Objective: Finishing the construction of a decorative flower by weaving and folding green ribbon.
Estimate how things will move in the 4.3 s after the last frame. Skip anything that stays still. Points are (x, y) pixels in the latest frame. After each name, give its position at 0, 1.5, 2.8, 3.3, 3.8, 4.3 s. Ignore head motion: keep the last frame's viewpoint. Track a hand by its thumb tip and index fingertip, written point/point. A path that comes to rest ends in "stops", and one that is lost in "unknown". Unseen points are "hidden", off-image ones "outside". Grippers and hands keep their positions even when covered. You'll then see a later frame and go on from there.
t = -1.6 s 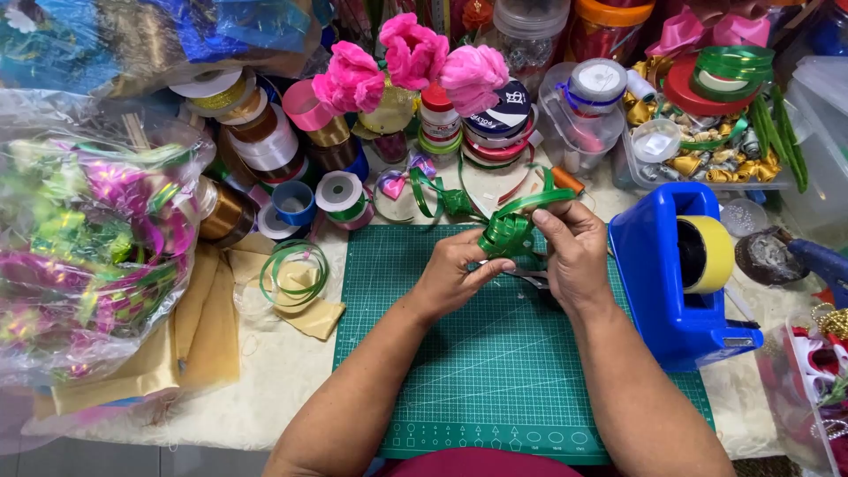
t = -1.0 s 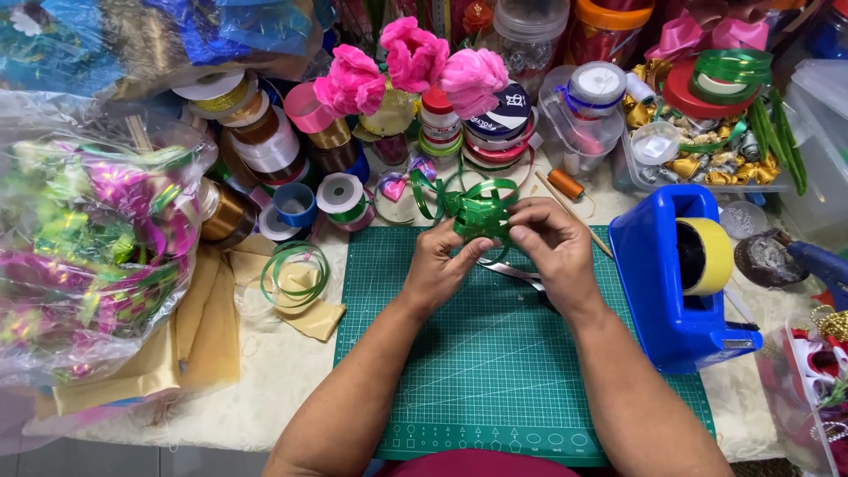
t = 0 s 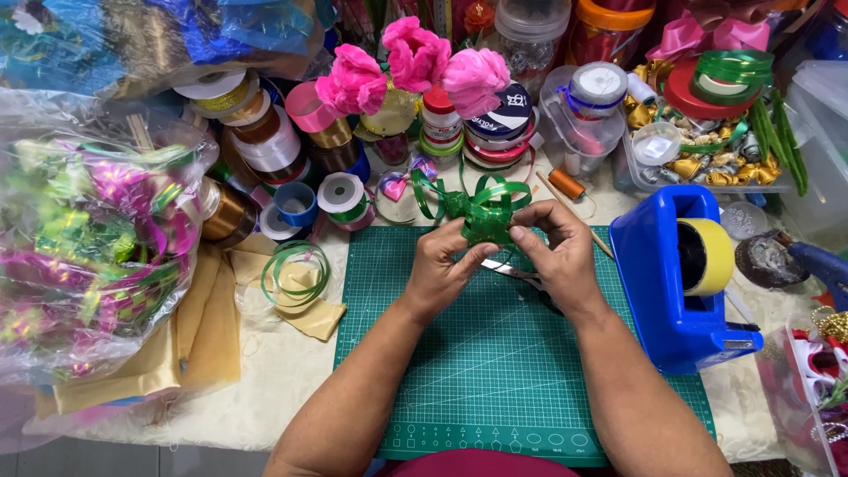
right hand: (513, 229)/(517, 217) (519, 226)/(519, 214) (501, 234)/(502, 229) (499, 233)/(498, 228) (501, 230)/(504, 232) (506, 227)/(506, 234)

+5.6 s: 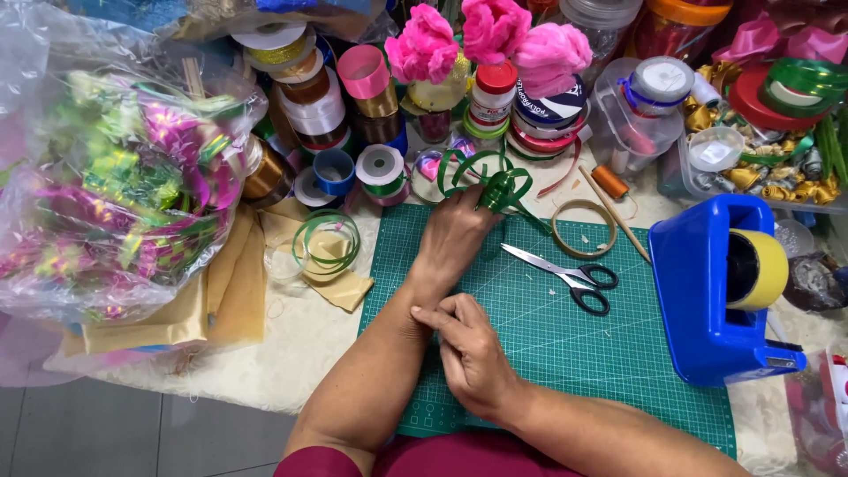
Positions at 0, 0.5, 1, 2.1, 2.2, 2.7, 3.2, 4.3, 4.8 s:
green woven ribbon flower: (500, 191) (510, 187) (520, 196) (527, 204) (535, 211) (534, 211) (536, 214) (526, 210) (499, 183)
left hand: (499, 218)/(482, 216) (522, 218)/(499, 228) (533, 227)/(542, 228) (540, 232)/(546, 224) (545, 238)/(549, 231) (543, 236)/(549, 231) (547, 243)/(552, 233) (527, 244)/(540, 240) (510, 207)/(522, 206)
right hand: (442, 329)/(414, 309) (409, 381)/(384, 371) (575, 223)/(567, 204) (573, 224)/(555, 215) (562, 224)/(559, 211) (576, 217)/(577, 204) (579, 215)/(561, 192) (595, 219)/(575, 202) (574, 240)/(560, 222)

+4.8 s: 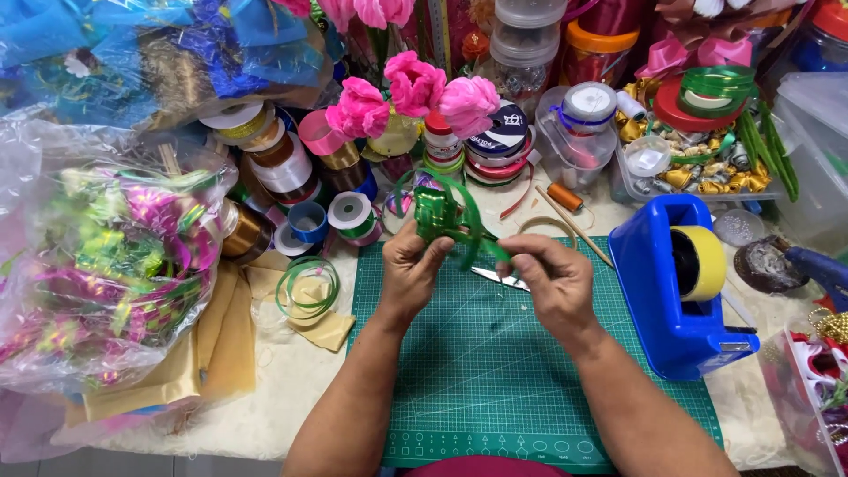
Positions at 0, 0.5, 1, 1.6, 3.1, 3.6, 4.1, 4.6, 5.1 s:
green woven ribbon flower: (439, 216) (447, 224) (479, 257) (492, 271) (468, 230) (465, 225) (486, 235) (500, 243) (497, 241)
left hand: (450, 236)/(462, 234) (454, 253)/(464, 256) (472, 281)/(484, 290) (484, 298)/(499, 310) (475, 250)/(489, 259) (469, 247)/(484, 260) (497, 259)/(507, 264) (504, 273)/(512, 271) (500, 266)/(511, 276)
right hand: (514, 258)/(500, 243) (464, 289)/(450, 289) (514, 256)/(543, 211) (520, 252)/(532, 229) (494, 268)/(495, 261) (499, 260)/(490, 253) (526, 258)/(536, 219) (530, 237)/(552, 216) (531, 237)/(545, 219)

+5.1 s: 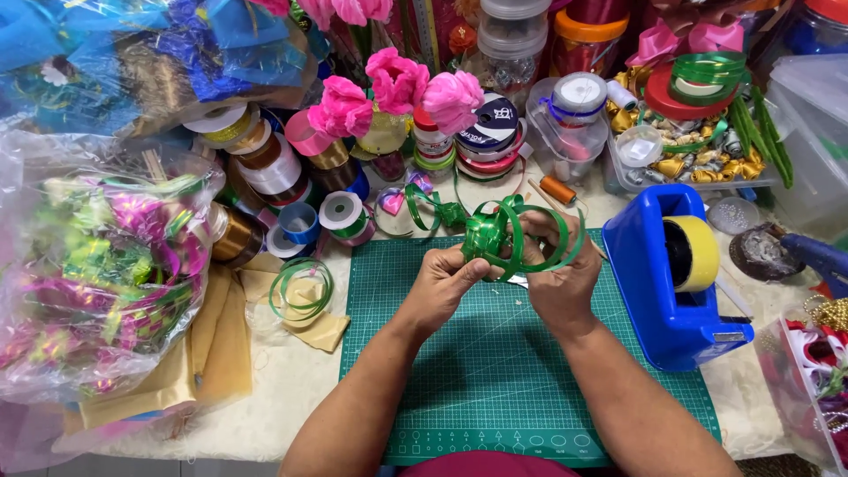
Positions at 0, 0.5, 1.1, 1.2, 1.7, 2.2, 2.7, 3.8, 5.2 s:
green woven ribbon flower: (486, 237) (483, 237) (485, 238) (486, 238) (475, 225) (463, 220) (477, 230) (485, 239) (479, 233)
left hand: (490, 262)/(502, 273) (482, 259)/(491, 273) (488, 261)/(492, 274) (490, 263)/(494, 273) (474, 247)/(484, 252) (457, 231)/(474, 242) (477, 243)/(487, 255) (483, 248)/(496, 257) (474, 248)/(476, 247)
right hand: (521, 232)/(534, 213) (490, 253)/(508, 213) (500, 254)/(512, 213) (498, 251)/(506, 213) (494, 250)/(517, 208) (488, 256)/(491, 236) (477, 258)/(500, 215) (487, 265)/(493, 238) (482, 273)/(488, 278)

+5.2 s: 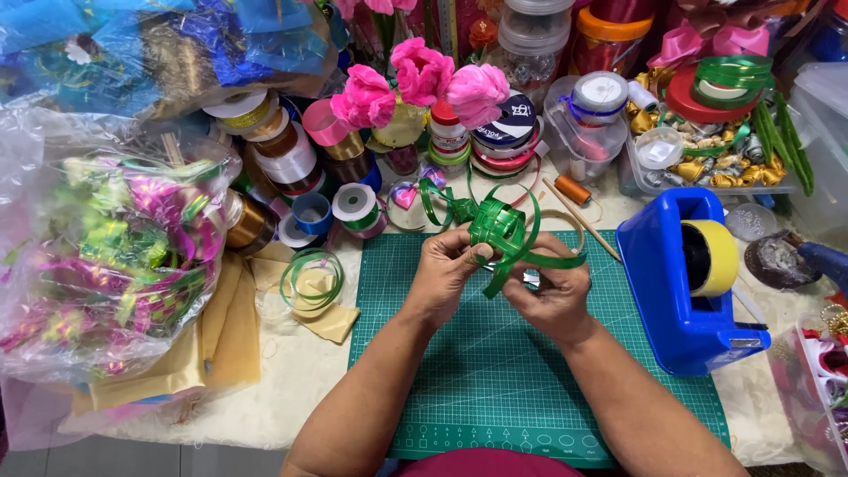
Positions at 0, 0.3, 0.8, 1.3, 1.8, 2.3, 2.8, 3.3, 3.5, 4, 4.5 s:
green woven ribbon flower: (497, 228) (500, 225) (497, 224) (501, 224) (502, 223) (500, 221) (513, 218) (504, 216) stops
left hand: (490, 243)/(492, 242) (488, 242)/(488, 246) (488, 238)/(487, 248) (493, 240)/(490, 251) (494, 241)/(493, 249) (498, 242)/(495, 247) (497, 240)/(498, 238) (486, 228)/(490, 233) (480, 225)/(484, 233) (498, 239)/(491, 238) (494, 246)/(481, 241)
right hand: (499, 268)/(505, 273) (501, 261)/(506, 255) (506, 262)/(518, 266) (502, 250)/(520, 256) (497, 253)/(511, 248) (488, 258)/(503, 245) (500, 243)/(514, 235) (498, 247)/(505, 232) (499, 246)/(505, 232) (501, 240)/(513, 230) (498, 241)/(523, 216)

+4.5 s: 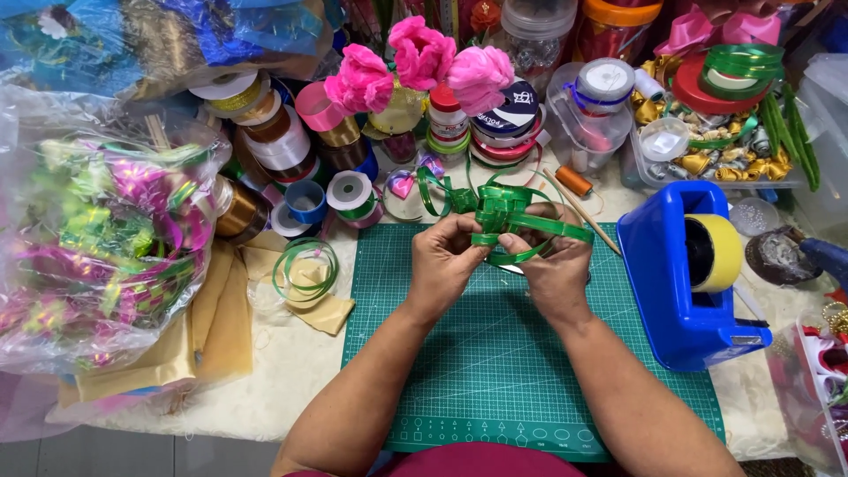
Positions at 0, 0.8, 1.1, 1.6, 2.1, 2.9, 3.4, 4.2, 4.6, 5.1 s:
green woven ribbon flower: (502, 211) (505, 208) (504, 206) (508, 206) (508, 208) (506, 207) (506, 210) (522, 210) (505, 219) (476, 234)
left hand: (494, 239)/(481, 234) (490, 239)/(489, 233) (490, 237)/(487, 231) (491, 236)/(489, 232) (489, 233)/(488, 233) (491, 235)/(485, 229) (488, 228)/(481, 232) (482, 227)/(479, 229) (465, 216)/(473, 203) (493, 230)/(490, 208)
right hand: (498, 234)/(524, 209) (501, 226)/(525, 205) (501, 228)/(525, 207) (504, 228)/(530, 203) (504, 233)/(530, 208) (502, 231)/(528, 214) (483, 243)/(508, 214) (497, 238)/(521, 189) (483, 244)/(508, 184) (462, 267)/(481, 201)

